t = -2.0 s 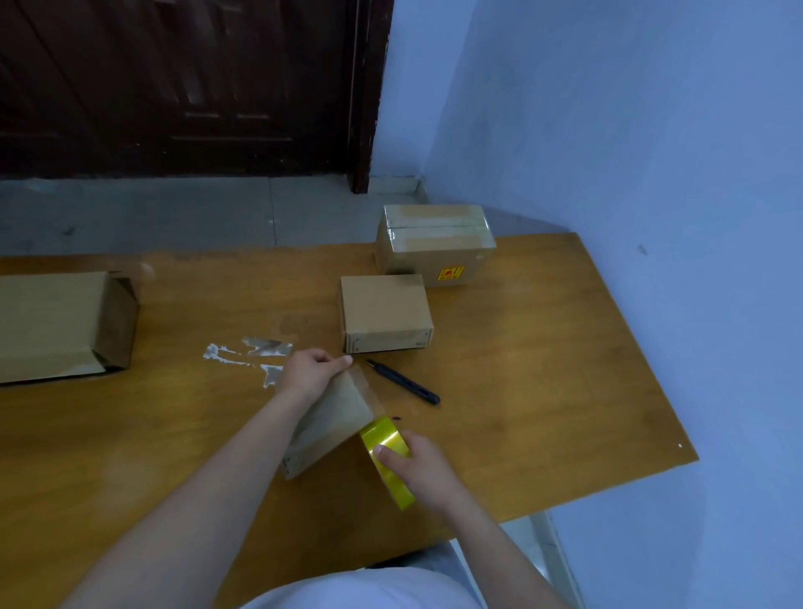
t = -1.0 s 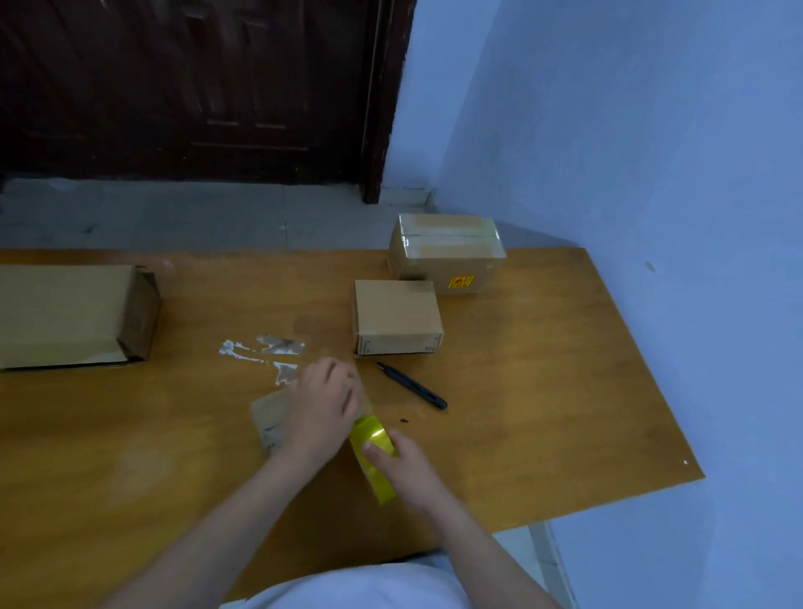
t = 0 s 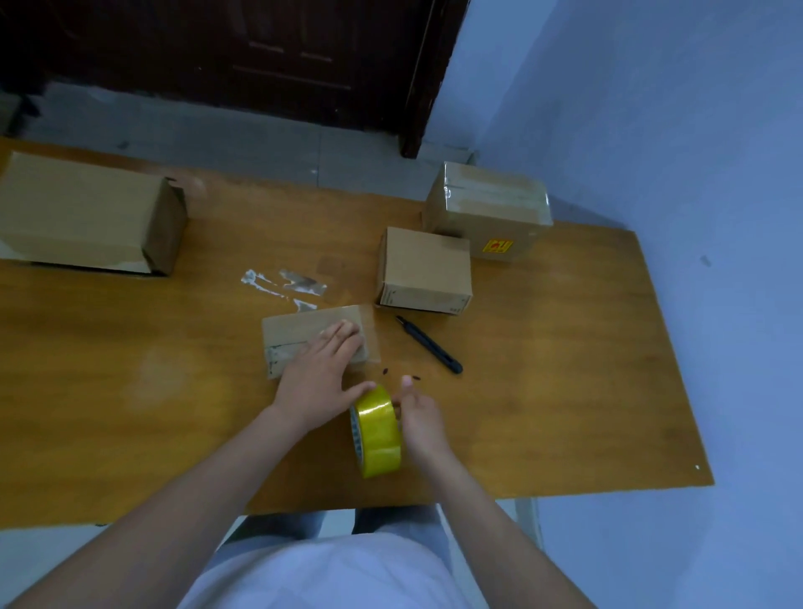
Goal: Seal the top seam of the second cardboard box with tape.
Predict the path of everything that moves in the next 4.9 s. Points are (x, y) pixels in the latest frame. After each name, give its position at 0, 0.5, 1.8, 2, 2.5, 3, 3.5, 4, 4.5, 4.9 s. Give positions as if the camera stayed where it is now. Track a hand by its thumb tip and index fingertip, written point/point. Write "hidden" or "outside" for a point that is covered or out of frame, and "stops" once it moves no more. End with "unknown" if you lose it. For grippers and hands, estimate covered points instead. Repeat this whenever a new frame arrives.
small cardboard box: (315, 345) (315, 345) (315, 345) (315, 345) (313, 342) (310, 337) (299, 328) (301, 330) (301, 331) (300, 323)
black utility knife: (430, 345) (428, 348) (448, 373) stops
left hand: (377, 378)/(363, 333) (378, 381)/(361, 328) (380, 381)/(363, 325) (379, 385)/(361, 332) (361, 357)/(357, 332) (357, 353)/(350, 335) (365, 311)/(356, 296) (358, 313)/(354, 304) (373, 318)/(357, 321) (340, 330)/(352, 315)
right hand: (398, 374)/(383, 412) (428, 352)/(436, 347) (378, 383)/(365, 372) (364, 390)/(356, 388) (364, 393)/(354, 393) (383, 382)/(371, 389) (380, 384)/(368, 388) (376, 379)/(364, 385) stops

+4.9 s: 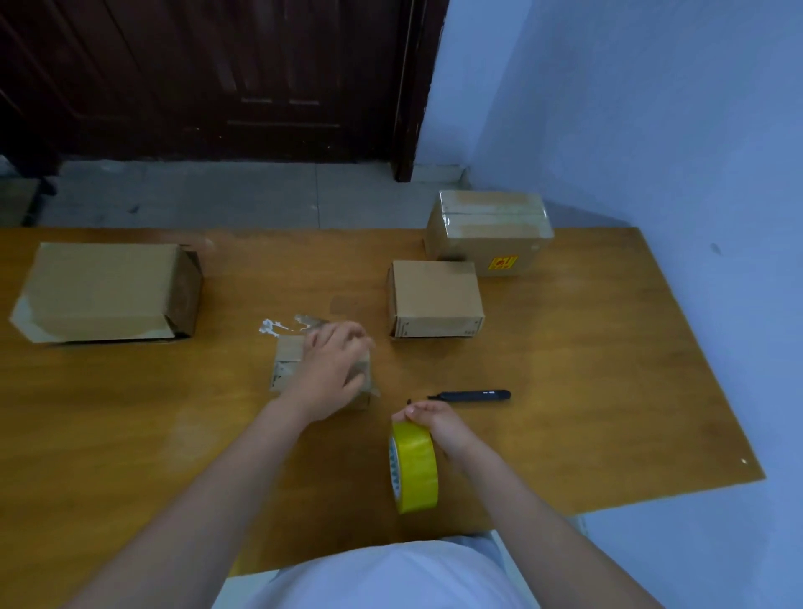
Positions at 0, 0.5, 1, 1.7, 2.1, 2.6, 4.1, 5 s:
small cardboard box: (321, 369) (321, 378) (320, 376) (320, 376) (317, 360) (322, 366) (299, 396) (299, 396)
yellow roll of packing tape: (414, 466) (413, 469) (414, 467) (413, 467) (414, 469) (410, 449) (420, 445) (397, 456)
left hand: (361, 371)/(370, 353) (368, 411)/(366, 393) (372, 405)/(363, 402) (385, 400)/(372, 378) (336, 409)/(363, 382) (362, 373)/(309, 336) (414, 378)/(407, 385) (353, 303)/(338, 330)
right hand: (403, 411)/(391, 421) (405, 415)/(394, 423) (408, 414)/(395, 421) (408, 414)/(395, 422) (409, 416)/(396, 425) (402, 403)/(388, 412) (412, 366)/(391, 366) (379, 402)/(392, 433)

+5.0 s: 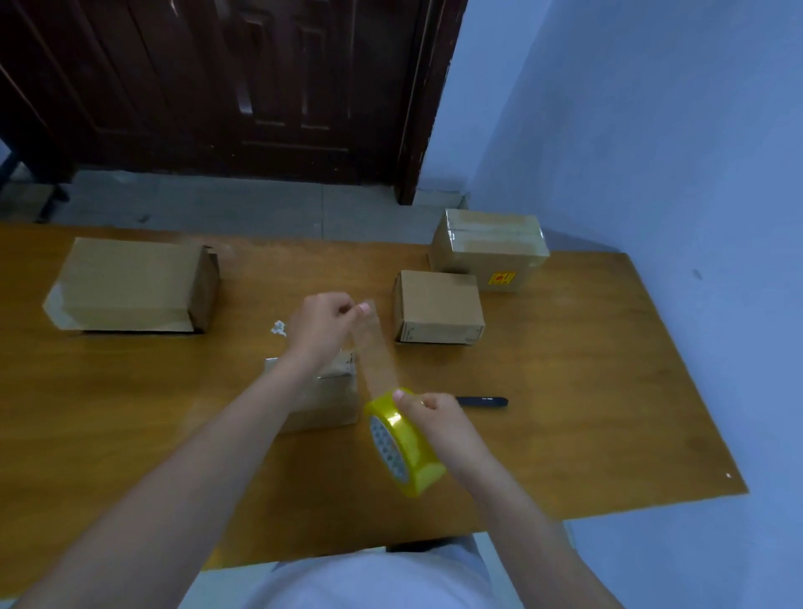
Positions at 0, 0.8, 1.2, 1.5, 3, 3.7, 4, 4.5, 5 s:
yellow roll of packing tape: (404, 443) (373, 464) (372, 464) (371, 465) (374, 454) (397, 446) (402, 447) (408, 470) (409, 468)
left hand: (366, 303)/(352, 327) (360, 342)/(349, 352) (360, 341)/(349, 351) (358, 341)/(344, 357) (354, 409)/(349, 397) (331, 437)/(351, 400) (345, 438)/(356, 401) (393, 422)/(355, 374) (393, 421)/(354, 373)
right hand: (391, 391)/(401, 421) (357, 439)/(361, 441) (353, 441)/(359, 446) (354, 440)/(361, 447) (359, 439)/(359, 451) (384, 415)/(383, 435) (387, 419)/(390, 441) (405, 417)/(387, 434) (457, 393)/(459, 390)

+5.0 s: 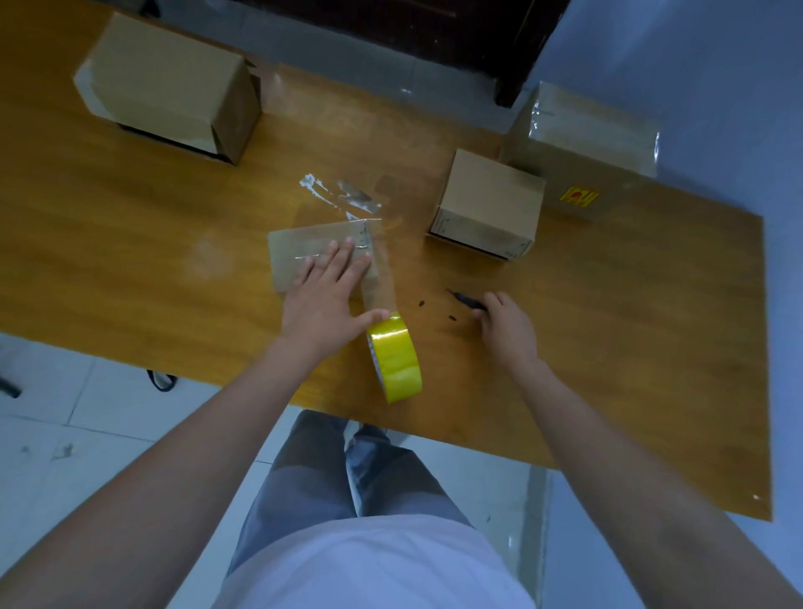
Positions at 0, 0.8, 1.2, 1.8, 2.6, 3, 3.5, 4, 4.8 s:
small cardboard box: (320, 259) (320, 259) (320, 259) (320, 259) (320, 259) (307, 250) (276, 246) (283, 249) (283, 249)
yellow roll of packing tape: (394, 359) (394, 359) (394, 359) (393, 358) (437, 378) (434, 383) (395, 356) (385, 357) (397, 336)
black utility knife: (483, 306) (425, 289) (455, 301) stops
left hand: (390, 305)/(366, 245) (390, 302)/(365, 242) (390, 302)/(365, 242) (389, 300)/(365, 246) (367, 279)/(356, 267) (345, 290)/(341, 260) (343, 278)/(316, 249) (368, 312)/(352, 309) (408, 291)/(391, 312)
right hand: (475, 306)/(479, 305) (437, 306)/(437, 296) (454, 303)/(458, 291) (372, 306)/(364, 310) (424, 330)/(415, 336) (392, 334)/(388, 348) (375, 292)/(371, 302) (375, 289)/(367, 298) (384, 273)/(382, 270)

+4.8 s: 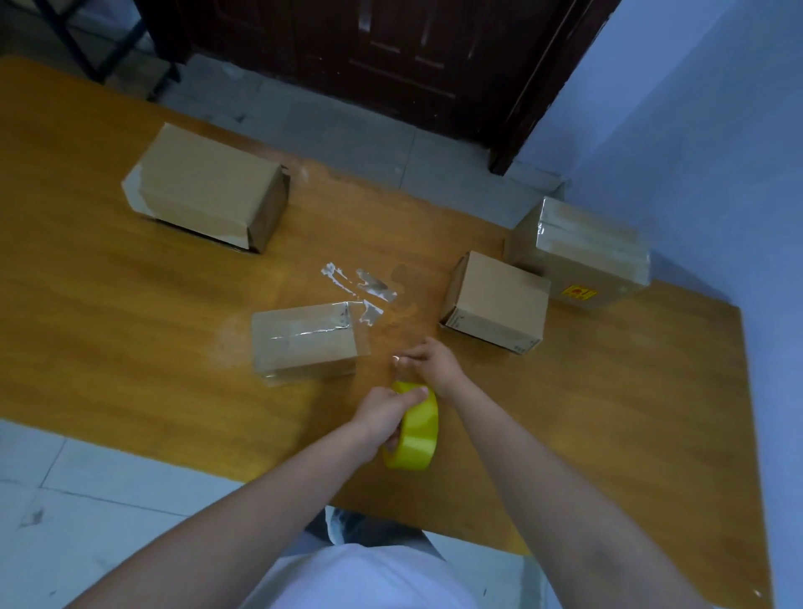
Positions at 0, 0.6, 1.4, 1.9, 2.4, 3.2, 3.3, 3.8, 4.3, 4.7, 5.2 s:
yellow roll of packing tape: (412, 427) (409, 409) stops
left hand: (426, 390)/(410, 410) (415, 361)/(401, 392) (328, 303)/(316, 302) (331, 310)/(322, 316) (327, 316)/(314, 332) (330, 312)/(318, 319) (329, 312)/(317, 319) (330, 310)/(319, 318) (331, 310)/(320, 317) (331, 309)/(319, 316) (315, 294)/(324, 295)
right hand: (400, 362)/(397, 357) (400, 362)/(388, 312) (360, 323)/(354, 327) (366, 315)/(372, 289) (354, 303)/(358, 305) (388, 331)/(372, 309) (380, 345)/(370, 326) (354, 365)/(357, 353) (377, 379)/(378, 363) (380, 308)/(376, 316) (348, 297)/(348, 316)

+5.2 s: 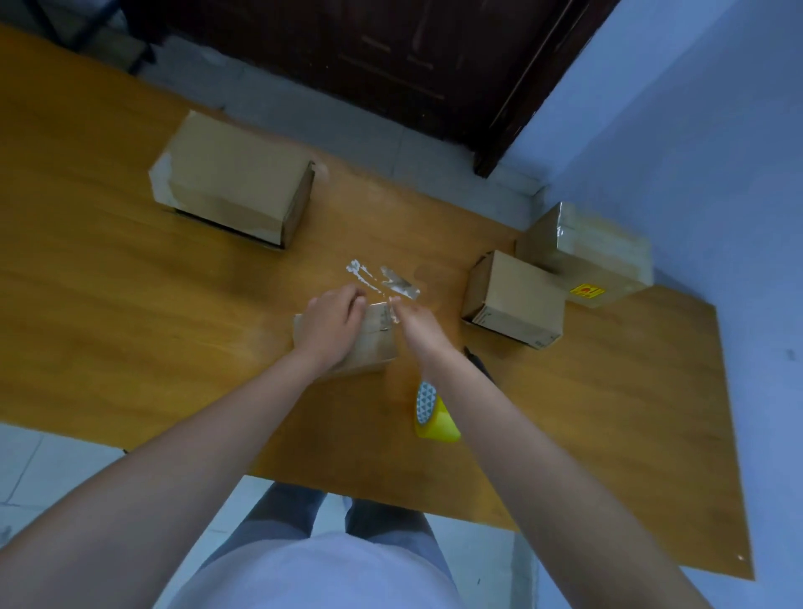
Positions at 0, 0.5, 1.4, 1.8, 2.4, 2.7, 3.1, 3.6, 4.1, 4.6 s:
small cardboard box: (346, 340) (349, 337) (383, 312) stops
yellow roll of packing tape: (440, 407) (440, 407) (440, 407) (440, 407) (485, 428) (542, 381) (699, 165) (719, 4) (691, 46) (538, 214)
left hand: (358, 291)/(364, 293) (298, 291)/(309, 321) (327, 346)/(319, 308) (380, 389)/(377, 385) (475, 354)/(474, 366) (540, 296)/(539, 308) (544, 55)/(569, 74) outside (490, 35)/(510, 45) (367, 149)/(375, 162)
right hand: (392, 294)/(386, 313) (404, 272)/(380, 294) (471, 343)/(470, 355) (438, 359)/(443, 365) (470, 371)/(478, 378) (533, 316)/(527, 303) (656, 222)/(699, 102) outside/(710, 5) (689, 59)/outside (555, 233)/(567, 167)

